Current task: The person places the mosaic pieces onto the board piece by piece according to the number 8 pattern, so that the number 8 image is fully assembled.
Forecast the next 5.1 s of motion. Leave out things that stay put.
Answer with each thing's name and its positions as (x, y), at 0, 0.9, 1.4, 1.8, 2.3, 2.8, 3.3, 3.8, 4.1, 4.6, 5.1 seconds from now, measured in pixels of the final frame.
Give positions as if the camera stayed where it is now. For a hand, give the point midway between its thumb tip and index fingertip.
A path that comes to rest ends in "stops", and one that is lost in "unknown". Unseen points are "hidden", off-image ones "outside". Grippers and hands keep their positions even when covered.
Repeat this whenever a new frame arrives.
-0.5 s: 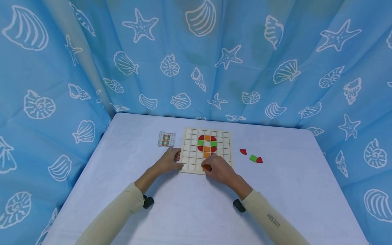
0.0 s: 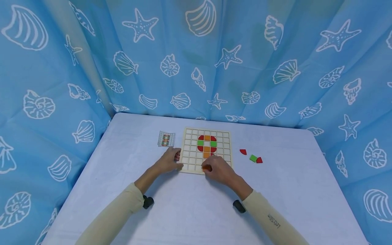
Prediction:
red quarter-circle mosaic tile: (243, 152) (243, 151) (244, 150) (244, 150) (228, 150) (206, 160) (199, 166) stops
right hand: (204, 167) (241, 149) (241, 150) (242, 150) (226, 149) (206, 159) (198, 165) (198, 164) (197, 165) (209, 157) (242, 152)

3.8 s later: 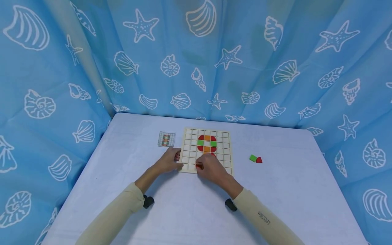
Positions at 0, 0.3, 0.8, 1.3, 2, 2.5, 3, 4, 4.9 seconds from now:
green square mosaic tile: (253, 158) (253, 158) (253, 158) (253, 157) (253, 156) (248, 154) (227, 153) (201, 160) (199, 161)
right hand: (198, 164) (198, 164) (209, 157) (242, 152) (250, 155) (246, 151) (225, 151) (200, 158) (199, 159)

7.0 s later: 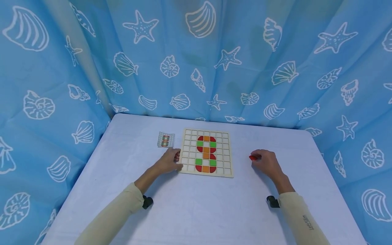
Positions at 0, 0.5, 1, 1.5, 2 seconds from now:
red quarter-circle mosaic tile: (253, 157) (228, 152) (206, 155) (200, 154) (199, 156)
right hand: (251, 157) (227, 152) (206, 153) (200, 155) (200, 156)

